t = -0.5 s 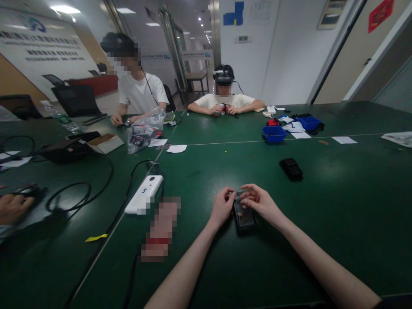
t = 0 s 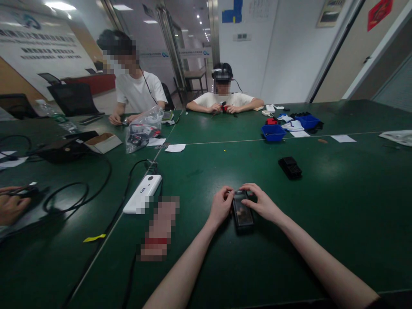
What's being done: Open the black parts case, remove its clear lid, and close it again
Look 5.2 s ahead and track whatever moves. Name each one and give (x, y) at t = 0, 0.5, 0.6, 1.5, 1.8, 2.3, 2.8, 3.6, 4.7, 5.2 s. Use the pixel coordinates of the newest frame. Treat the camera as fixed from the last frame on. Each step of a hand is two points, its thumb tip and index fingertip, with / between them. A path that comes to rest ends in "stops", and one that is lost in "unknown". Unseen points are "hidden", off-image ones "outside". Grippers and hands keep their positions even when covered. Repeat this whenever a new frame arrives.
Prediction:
black parts case: (243, 213) (242, 210) (241, 207) (301, 188) (316, 188) (317, 190) stops
black parts case: (290, 167) (290, 167) (290, 167) (290, 167) (290, 167) (290, 167) (290, 168) (244, 189) (239, 206) (240, 207)
left hand: (235, 191)/(235, 195) (238, 194)/(234, 193) (238, 193)/(233, 191) (239, 192)/(236, 191) (239, 193)/(237, 193) (240, 194)/(238, 194) (240, 194)/(238, 195) (231, 188)/(232, 185) (232, 193)/(232, 189) (232, 193)/(233, 189)
right hand: (243, 201)/(240, 191) (242, 199)/(240, 190) (241, 198)/(237, 190) (300, 193)/(291, 177) (313, 195)/(306, 181) (297, 185)/(299, 173) (290, 170)/(299, 161) (253, 183)/(246, 189) (250, 192)/(248, 196) (270, 178)/(276, 169)

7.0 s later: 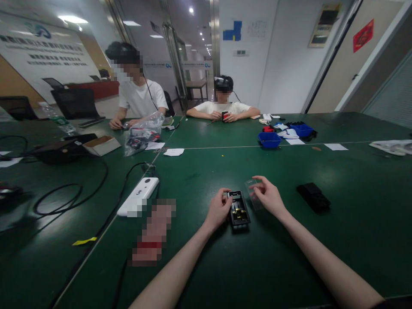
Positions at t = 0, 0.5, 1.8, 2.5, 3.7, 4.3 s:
black parts case: (313, 197) (313, 197) (313, 197) (313, 197) (308, 188) (248, 205)
black parts case: (238, 212) (239, 214) (238, 206) (279, 172) (284, 173) (284, 173)
clear plastic lid: (254, 195) (240, 207) (238, 204) hidden hidden hidden
right hand: (254, 188)/(251, 179) (238, 201)/(239, 186) (237, 200)/(234, 192) (280, 176)/(279, 169) (301, 183)/(306, 181) (253, 186)/(248, 188)

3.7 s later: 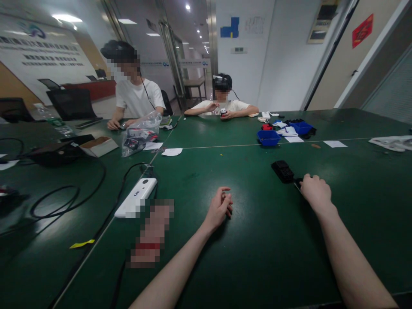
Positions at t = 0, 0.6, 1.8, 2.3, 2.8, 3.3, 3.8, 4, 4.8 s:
black parts case: (306, 186) (246, 205) (239, 214) stops
clear plastic lid: hidden (307, 193) (297, 186) (264, 192) (255, 200) (240, 203) (239, 208) stops
right hand: (299, 181)/(304, 179) (251, 185)/(246, 187) (294, 183)/(301, 181) (265, 193)/(266, 194) (251, 192)/(246, 182) (239, 201)/(240, 184) (236, 208)/(237, 191) (236, 208)/(237, 191) (240, 208)/(237, 193)

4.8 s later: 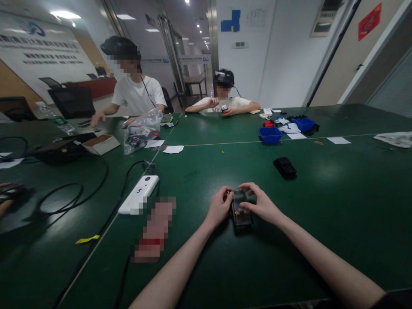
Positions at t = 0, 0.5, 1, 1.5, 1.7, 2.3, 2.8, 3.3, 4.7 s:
black parts case: (242, 213) (242, 213) (239, 205) (264, 183) (293, 185) (310, 188) (314, 192) stops
black parts case: (285, 167) (285, 167) (285, 167) (285, 167) (285, 167) (285, 167) (285, 167) (283, 164) (239, 212)
left hand: (234, 193)/(235, 195) (236, 194)/(234, 195) (233, 192)/(230, 189) (234, 191)/(231, 187) (234, 193)/(232, 189) (236, 195)/(235, 193) (237, 196)/(236, 194) (237, 195)/(237, 195) (233, 193)/(234, 193)
right hand: (242, 204)/(239, 190) (240, 206)/(237, 192) (239, 200)/(235, 188) (262, 189)/(256, 173) (289, 192)/(283, 175) (305, 194)/(299, 181) (288, 177)/(295, 165) (283, 165)/(290, 157) (268, 180)/(278, 170)

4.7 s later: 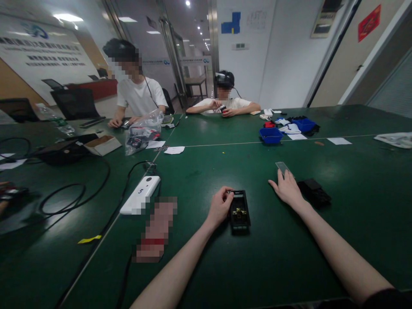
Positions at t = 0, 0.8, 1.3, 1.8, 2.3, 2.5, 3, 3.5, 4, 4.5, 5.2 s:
black parts case: (239, 212) (239, 212) (240, 212) (239, 212) (241, 213) (241, 214) (241, 213) (241, 213) (240, 210) (238, 206) (268, 169)
clear plastic lid: (283, 170) (257, 188) (258, 191) (259, 195) (241, 204) (241, 205) (241, 207) (241, 209) (240, 208) (238, 203) hidden
right hand: (269, 180)/(279, 171) (253, 191)/(255, 187) (254, 194)/(249, 188) (256, 184)/(251, 179) (241, 200)/(243, 187) (240, 202)/(242, 188) (240, 204)/(239, 190) (242, 203)/(237, 192) (241, 200)/(238, 187) (239, 200)/(235, 189) (266, 171)/(266, 161)

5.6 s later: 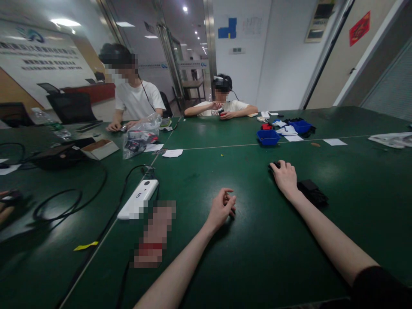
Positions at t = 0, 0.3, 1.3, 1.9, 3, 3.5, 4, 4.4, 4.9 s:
black parts case: (313, 193) (313, 193) (303, 180) (239, 212) (240, 213) (240, 214) stops
clear plastic lid: hidden hidden (308, 195) (308, 195) (292, 186) (274, 191) (245, 200) (241, 207) (242, 209)
right hand: (275, 170)/(270, 164) (276, 169)/(269, 162) (298, 173)/(301, 167) (242, 193)/(236, 194) (288, 186)/(293, 186) (252, 198)/(247, 193) (245, 197)/(246, 183) (240, 205)/(241, 189) (241, 207)/(238, 191)

